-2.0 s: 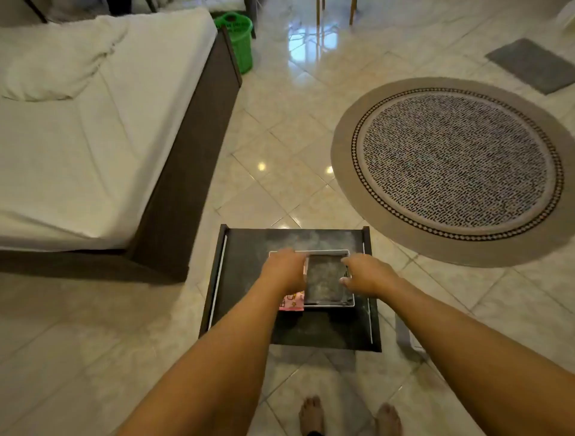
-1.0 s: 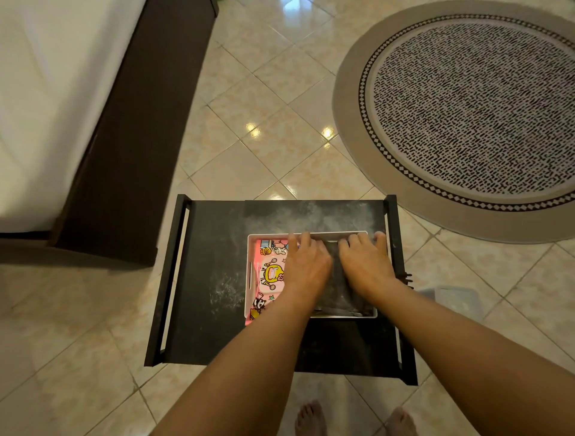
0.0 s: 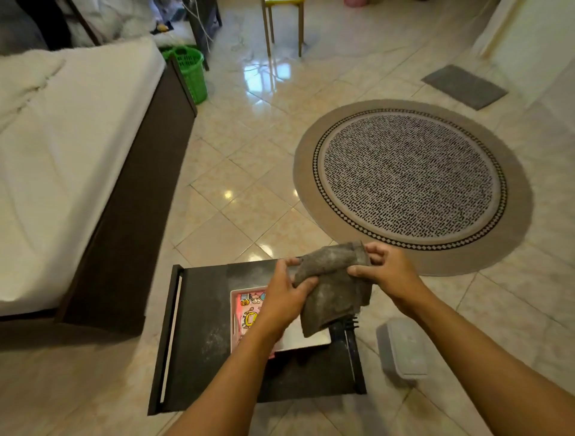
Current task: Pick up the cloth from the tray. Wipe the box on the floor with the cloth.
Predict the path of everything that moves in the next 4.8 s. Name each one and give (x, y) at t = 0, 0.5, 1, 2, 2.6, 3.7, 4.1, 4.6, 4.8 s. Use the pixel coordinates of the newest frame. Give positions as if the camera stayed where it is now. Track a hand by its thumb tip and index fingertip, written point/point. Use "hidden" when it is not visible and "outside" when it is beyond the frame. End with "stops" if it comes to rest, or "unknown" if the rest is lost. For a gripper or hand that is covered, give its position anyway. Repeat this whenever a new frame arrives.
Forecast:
grey folded cloth: (332, 286) (487, 331) (440, 348) (412, 379) (416, 390) (405, 385) (403, 364) (406, 379) (407, 385)
white lidded plastic box: (404, 349) (404, 349) (404, 349) (404, 349) (404, 349) (406, 378) (409, 357) (407, 372) (406, 378)
left hand: (315, 274)/(304, 259) (436, 315)/(422, 297) (414, 342)/(403, 321) (403, 361)/(394, 334) (425, 384)/(422, 355) (413, 377)/(411, 354) (394, 357)/(391, 334) unknown
right hand: (349, 271)/(351, 252) (475, 312)/(473, 292) (440, 339)/(439, 327) (421, 363)/(419, 340) (425, 379)/(421, 347) (419, 373)/(417, 343) (407, 360)/(400, 342) unknown

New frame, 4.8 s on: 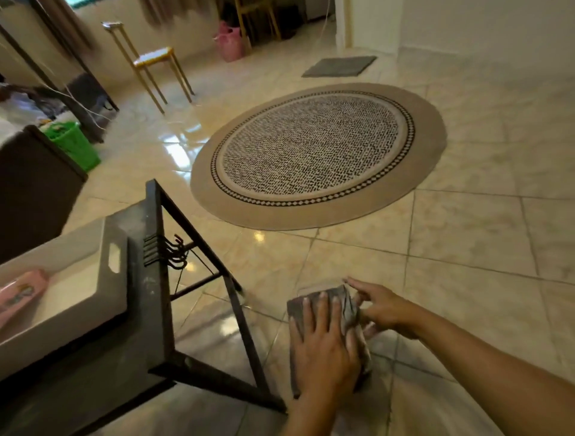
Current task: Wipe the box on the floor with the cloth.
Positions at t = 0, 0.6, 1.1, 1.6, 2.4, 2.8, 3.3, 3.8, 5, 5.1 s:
grey folded cloth: (325, 337) (319, 321) (317, 329) (321, 336) (314, 337) (312, 332) (319, 339) (324, 350) (308, 324) (308, 339)
white lidded plastic box: (340, 334) (337, 339) (335, 334) (335, 332) (332, 331) (331, 333) (331, 333) (327, 331) stops
left hand: (350, 325)/(334, 291) (338, 305)/(323, 276) (333, 315)/(316, 286) (340, 324)/(322, 293) (338, 321)/(318, 292) (332, 317)/(312, 290) (345, 327)/(327, 295) (347, 335)/(326, 303) (323, 304)/(306, 279) (327, 322)/(308, 296)
right hand: (357, 313)/(342, 273) (354, 317)/(341, 275) (357, 318)/(342, 275) (352, 313)/(336, 279) (349, 308)/(334, 279) (348, 309)/(334, 278) (350, 310)/(334, 278) (349, 309)/(333, 279) (342, 311)/(330, 280) (341, 309)/(330, 280)

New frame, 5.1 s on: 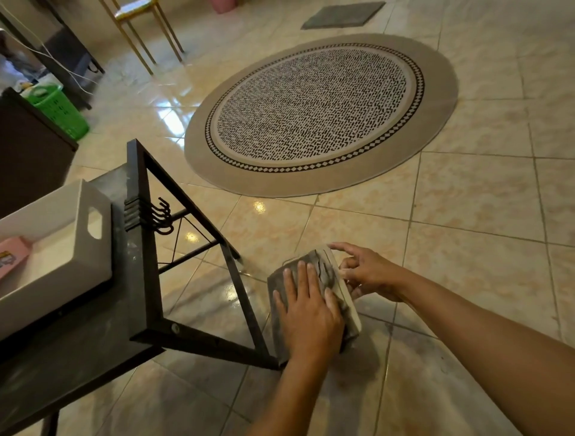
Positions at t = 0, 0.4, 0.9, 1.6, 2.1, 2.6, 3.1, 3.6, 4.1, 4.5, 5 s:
grey folded cloth: (305, 304) (302, 295) (308, 311) (304, 292) (319, 292) (313, 288) (303, 287) (312, 274) (294, 284) (297, 285) (309, 292)
white lidded plastic box: (324, 297) (322, 298) (321, 298) (320, 297) (333, 276) (334, 262) (312, 273) (307, 277) (312, 272) (313, 272) (301, 276)
left hand: (325, 287)/(306, 261) (315, 277)/(299, 253) (326, 294)/(308, 267) (319, 270)/(302, 247) (347, 280)/(337, 250) (342, 284)/(342, 254) (332, 276)/(319, 248) (335, 261)/(324, 233) (316, 269)/(301, 242) (318, 269)/(304, 243) (335, 280)/(321, 252)
right hand: (340, 275)/(328, 246) (339, 275)/(326, 245) (339, 275)/(326, 244) (336, 278)/(323, 246) (355, 269)/(354, 235) (353, 237)/(337, 229) (348, 268)/(341, 237) (349, 269)/(337, 237) (346, 270)/(334, 238) (344, 262)/(332, 238) (343, 265)/(330, 239)

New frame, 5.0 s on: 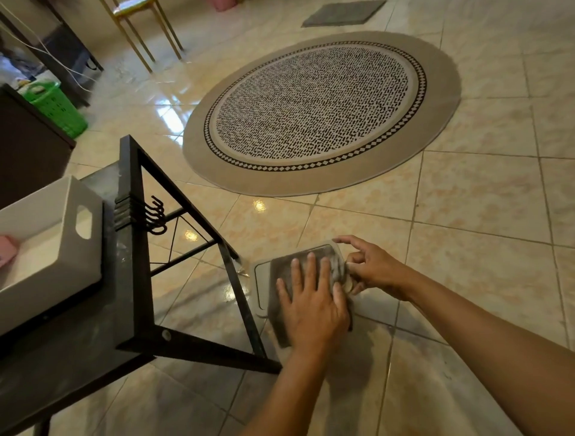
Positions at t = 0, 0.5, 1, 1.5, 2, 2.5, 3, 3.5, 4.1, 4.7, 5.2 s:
grey folded cloth: (309, 295) (322, 288) (297, 278) (280, 287) (307, 300) (301, 291) (302, 288) (307, 287) (305, 272) (272, 282) (291, 288)
white lidded plastic box: (301, 278) (300, 281) (298, 278) (305, 277) (296, 277) (296, 276) (296, 277) (294, 278) (295, 274) (303, 272) (296, 267)
left hand: (336, 283)/(321, 254) (350, 277)/(336, 248) (318, 261)/(304, 234) (300, 270)/(284, 243) (333, 289)/(327, 261) (324, 280)/(312, 249) (325, 274)/(312, 244) (331, 276)/(320, 246) (322, 256)/(310, 231) (286, 263)/(272, 240) (314, 280)/(306, 254)

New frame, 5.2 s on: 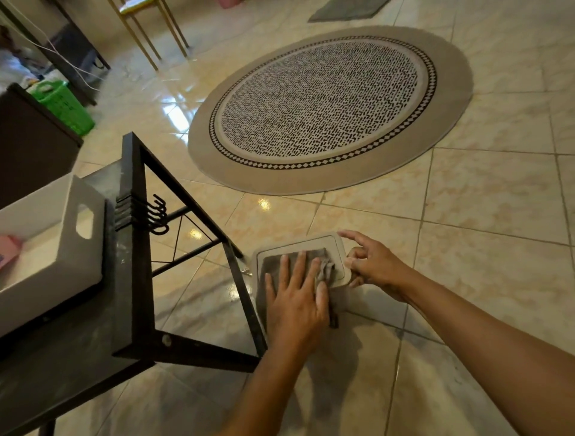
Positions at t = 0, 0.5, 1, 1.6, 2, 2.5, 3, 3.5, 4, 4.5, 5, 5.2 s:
grey folded cloth: (296, 289) (296, 286) (310, 283) (321, 269) (306, 282) (308, 261) (296, 266) (296, 275) (303, 275) (300, 269) (293, 271) (310, 294)
white lidded plastic box: (302, 267) (301, 268) (300, 267) (299, 270) (309, 267) (325, 257) (319, 275) (318, 272) (312, 273) (314, 275) (317, 275) (307, 272)
left hand: (321, 282)/(312, 254) (315, 276)/(302, 248) (331, 273)/(317, 245) (342, 254)/(329, 228) (330, 272)/(317, 246) (328, 259)/(329, 232) (318, 245)/(304, 222) (319, 262)/(309, 235) (333, 257)/(321, 231) (321, 248)/(303, 226) (311, 249)/(296, 227) (342, 274)/(324, 249)
right hand: (345, 262)/(336, 231) (345, 261)/(336, 232) (344, 261)/(335, 232) (347, 261)/(337, 232) (352, 266)/(351, 234) (356, 246)/(340, 233) (346, 282)/(337, 246) (332, 256)/(328, 237) (339, 260)/(322, 224) (334, 259)/(323, 224) stops

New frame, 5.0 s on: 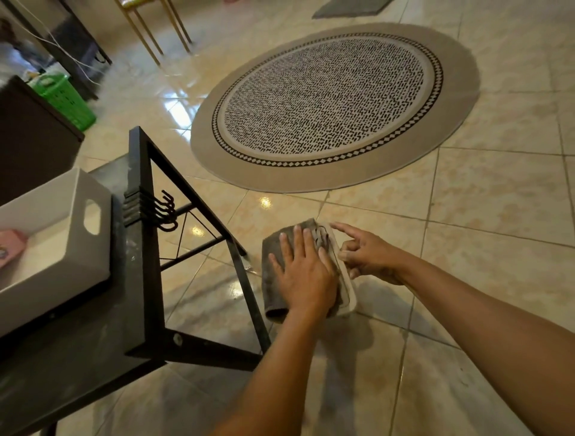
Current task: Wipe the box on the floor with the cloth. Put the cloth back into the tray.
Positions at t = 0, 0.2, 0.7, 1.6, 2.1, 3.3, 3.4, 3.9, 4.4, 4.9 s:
grey folded cloth: (299, 270) (317, 294) (311, 286) (312, 300) (318, 301) (337, 277) (329, 277) (328, 265) (115, 176) outside
white lidded plastic box: (325, 274) (315, 270) (315, 269) (319, 270) (318, 269) (334, 268) (334, 268) (341, 265) stops
left hand: (318, 248)/(302, 225) (350, 274)/(332, 248) (337, 265)/(319, 241) (334, 279)/(316, 251) (342, 274)/(324, 248) (326, 240)/(291, 223) (294, 251)/(261, 249) (310, 235)/(311, 236) outside outside
right hand: (339, 259)/(329, 223) (341, 258)/(326, 225) (342, 258)/(329, 225) (343, 256)/(334, 226) (345, 256)/(334, 227) (357, 247)/(348, 220) (356, 245)/(349, 223) (357, 215)/(362, 202) (136, 153)/(128, 127) outside

